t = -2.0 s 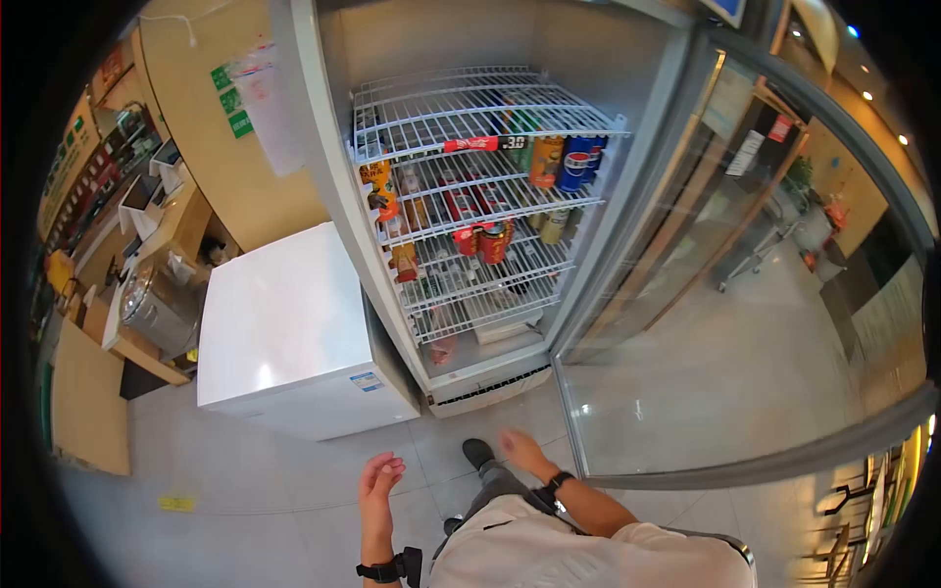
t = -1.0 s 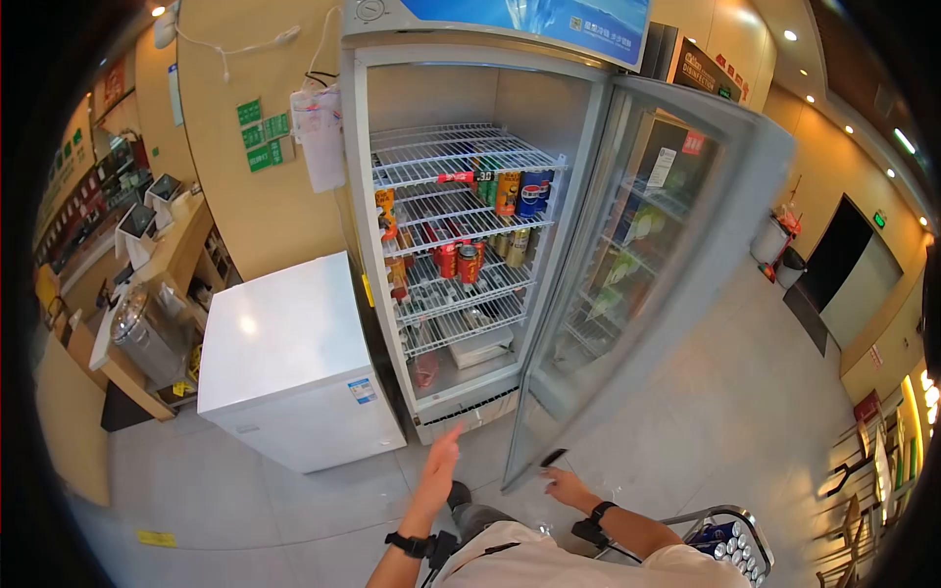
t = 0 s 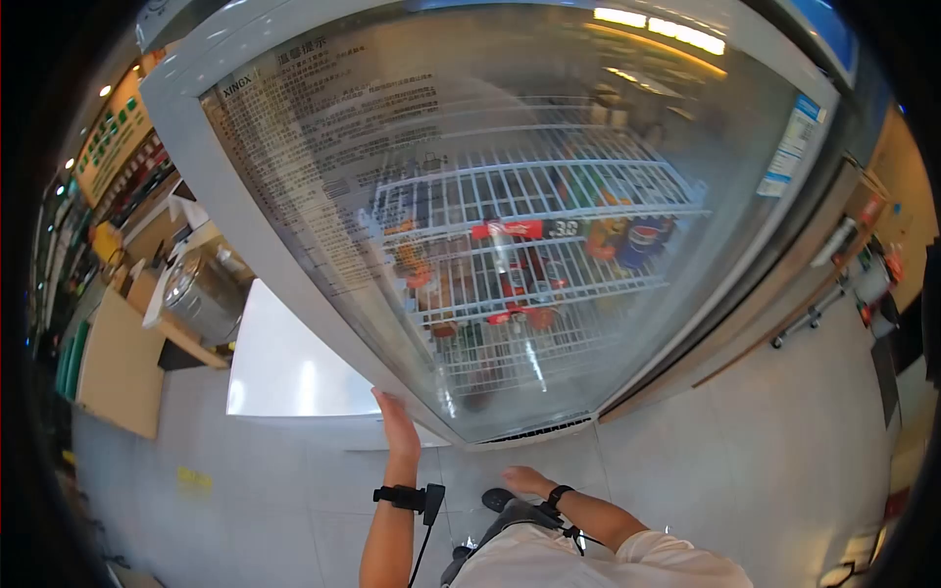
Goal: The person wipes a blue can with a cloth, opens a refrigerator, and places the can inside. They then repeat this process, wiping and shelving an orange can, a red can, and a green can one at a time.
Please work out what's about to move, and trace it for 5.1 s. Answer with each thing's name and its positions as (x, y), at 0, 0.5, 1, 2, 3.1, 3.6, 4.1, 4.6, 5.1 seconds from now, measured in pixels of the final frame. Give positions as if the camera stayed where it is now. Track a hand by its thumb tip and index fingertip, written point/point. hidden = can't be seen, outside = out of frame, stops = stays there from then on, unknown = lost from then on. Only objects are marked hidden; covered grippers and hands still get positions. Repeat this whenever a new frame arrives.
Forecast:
glass refrigerator door: (507, 235) (465, 233) (392, 325) hidden hidden hidden hidden hidden hidden
left hand: (371, 391)/(380, 375) (368, 394)/(357, 379) outside outside outside outside unknown
right hand: (504, 479)/(503, 476) (491, 480)/(488, 476) (398, 560)/(391, 558) outside outside outside unknown

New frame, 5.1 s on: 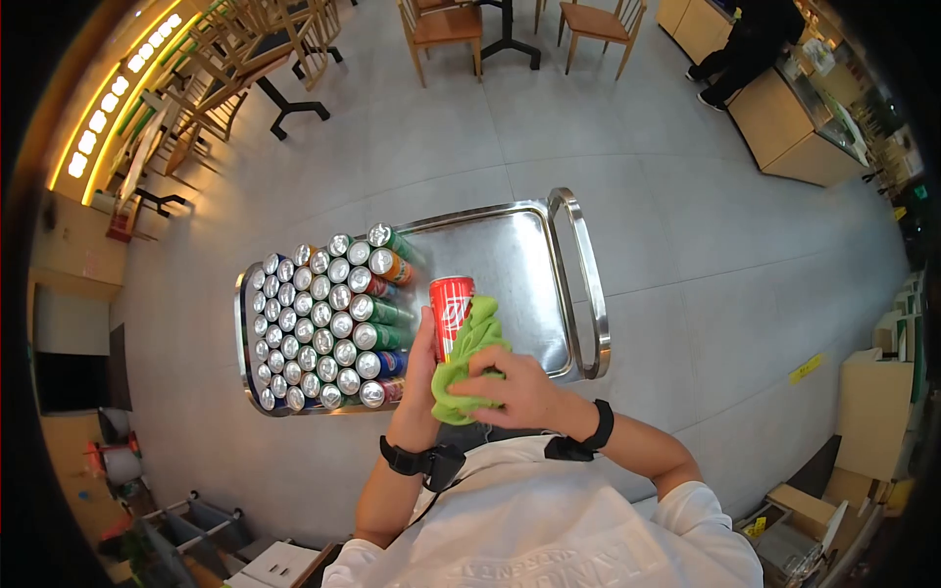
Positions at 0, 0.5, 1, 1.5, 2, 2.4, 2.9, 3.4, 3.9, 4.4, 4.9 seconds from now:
red cola can: (456, 335) (427, 349) (481, 360) (508, 372) (539, 367) (540, 352) (533, 340) (525, 327) (462, 322) (465, 306) (461, 284)
green cloth: (468, 363) (429, 374) (498, 315) (542, 322) (593, 353) (564, 391) (553, 376) (543, 374) (487, 347) (501, 324) (523, 322)
left hand: (425, 307)/(478, 306) (394, 331)/(433, 328) (449, 318)/(491, 324) (469, 325)/(512, 324) (523, 316)/(559, 329) (532, 323)/(565, 340) (522, 306)/(553, 324) (509, 296)/(545, 314) (440, 294)/(475, 299) (435, 273)/(468, 282) (441, 259)/(467, 264)
right hand: (474, 411)/(455, 393) (443, 390)/(438, 365) (495, 309)/(511, 288) (519, 328)/(537, 304) (568, 357)/(583, 337) (537, 415)/(545, 392) (531, 396)/(544, 377) (525, 382)/(536, 362) (477, 316)/(488, 304) (508, 346)/(509, 318) (520, 316)/(531, 302)

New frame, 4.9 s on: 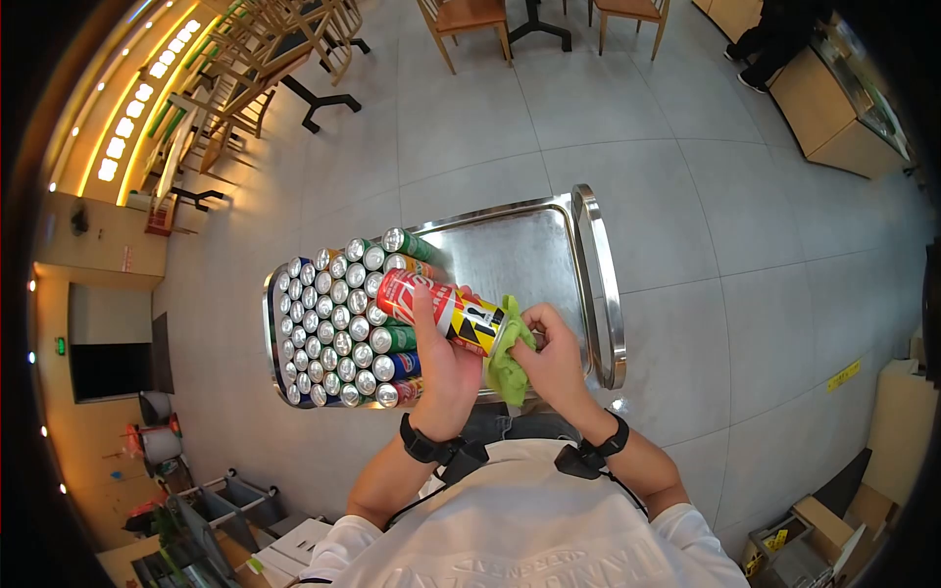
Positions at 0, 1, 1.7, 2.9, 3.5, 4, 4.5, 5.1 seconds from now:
red cola can: (443, 312) (418, 313) (467, 372) (514, 513) (626, 587) (669, 573) outside outside
green cloth: (509, 350) (453, 341) (514, 429) (485, 492) hidden hidden hidden hidden
left hand: (419, 289)/(452, 289) (411, 307)/(452, 290) (488, 406)/(478, 338) (525, 511)/(539, 505) outside/(636, 586) (683, 581)/(676, 572) outside outside
right hand: (512, 340)/(524, 325) (474, 365)/(477, 328) (494, 353)/(479, 385) (566, 576)/(566, 576) outside outside (463, 570)/(444, 575) (374, 548)/(366, 535)

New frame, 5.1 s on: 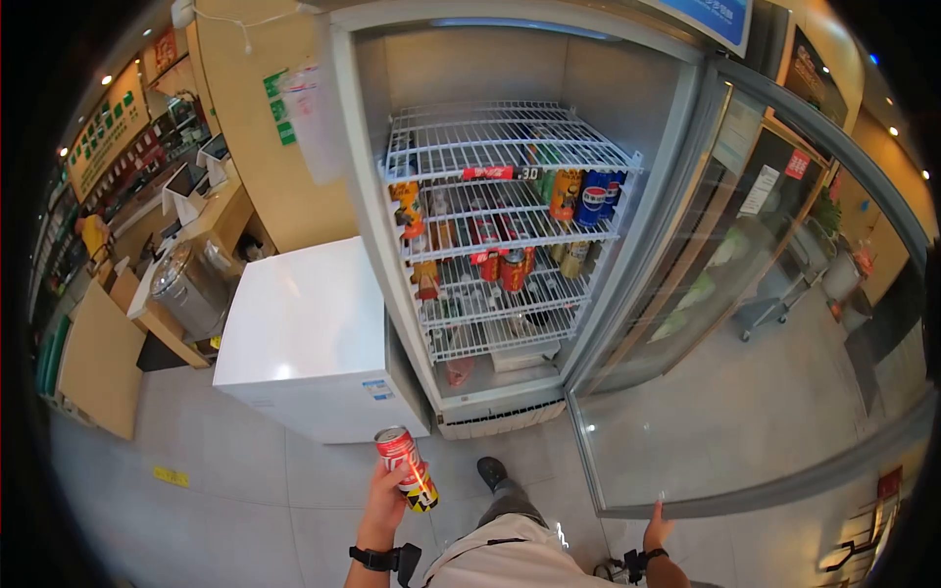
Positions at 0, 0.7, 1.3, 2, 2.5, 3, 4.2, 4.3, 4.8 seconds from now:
glass refrigerator door: (757, 301) (769, 273) (769, 273) (769, 273) (769, 273) (769, 273) (769, 273) (769, 273) (758, 293)
red cola can: (406, 469) (462, 320) (468, 251) (460, 148) (433, 144) (426, 149) stops
left hand: (405, 465)/(407, 450) (469, 328)/(456, 311) (352, 373)/(346, 347) (331, 432)/(327, 416) (348, 428)/(341, 418) (362, 428)/(357, 415) (407, 534)/(417, 518) (412, 535)/(418, 518) (466, 537)/(478, 519)
right hand: (658, 502)/(666, 503) (503, 353)/(497, 322) (483, 253)/(473, 255) (467, 174)/(460, 161) (484, 194)/(475, 180) (491, 207)/(480, 195) (839, 481)/(859, 473) (849, 463)/(854, 450) (784, 500)/(774, 477)

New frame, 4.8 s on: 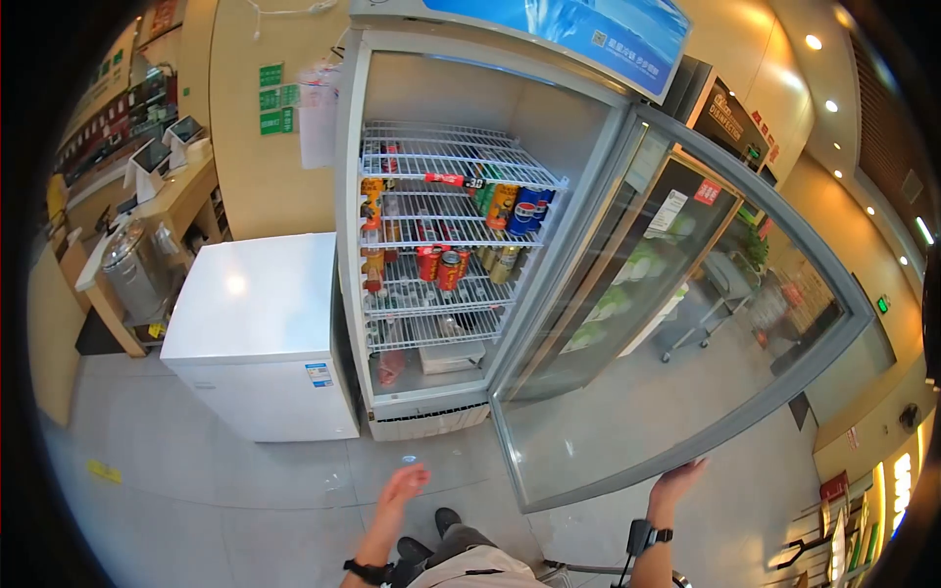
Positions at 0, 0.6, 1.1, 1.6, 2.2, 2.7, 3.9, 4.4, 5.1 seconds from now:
glass refrigerator door: (669, 301) (459, 239) (427, 221) (439, 213) (365, 267) stops
left hand: (413, 480)/(422, 467) (348, 334)/(368, 334) (327, 292)/(331, 291) (322, 278)/(333, 276) (367, 558)/(359, 552) outside outside outside outside
right hand: (705, 458)/(692, 441) (585, 447)/(573, 449) (513, 384)/(507, 388) (464, 364)/(460, 368) (369, 453)/(371, 457) outside outside outside outside

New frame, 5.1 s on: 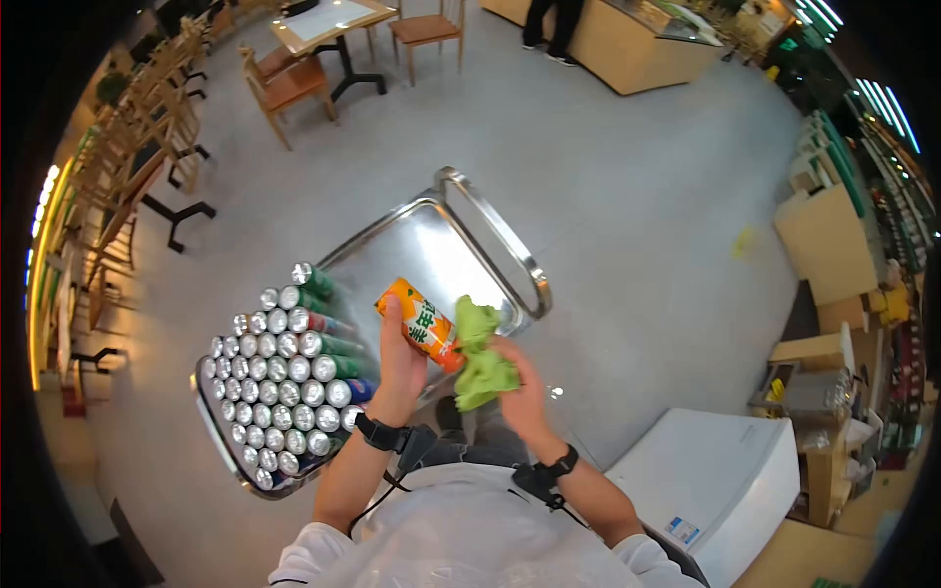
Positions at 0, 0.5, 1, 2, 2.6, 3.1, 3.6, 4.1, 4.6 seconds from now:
green cloth: (481, 354) (500, 398) (426, 411) (448, 431) (461, 433) (521, 420) (529, 397) (502, 433) (566, 417)
orange soda can: (422, 325) (482, 388) (424, 342) (438, 352) (477, 365) (511, 367) (506, 379) (475, 425) (464, 440)
left hand: (390, 299)/(412, 296) (464, 409)/(473, 361) (347, 331)/(407, 332) (335, 322)/(388, 324) (381, 346)/(406, 325) (479, 451)/(461, 390) (461, 476)/(447, 395) (441, 520)/(461, 440) (437, 528)/(456, 443)
right hand: (491, 370)/(489, 342) (475, 404)/(499, 342) (435, 445)/(416, 401) (436, 406)/(416, 386) (464, 409)/(439, 385) (479, 423)/(502, 388) (476, 418)/(513, 382) (453, 479)/(492, 407) (601, 407)/(585, 378)

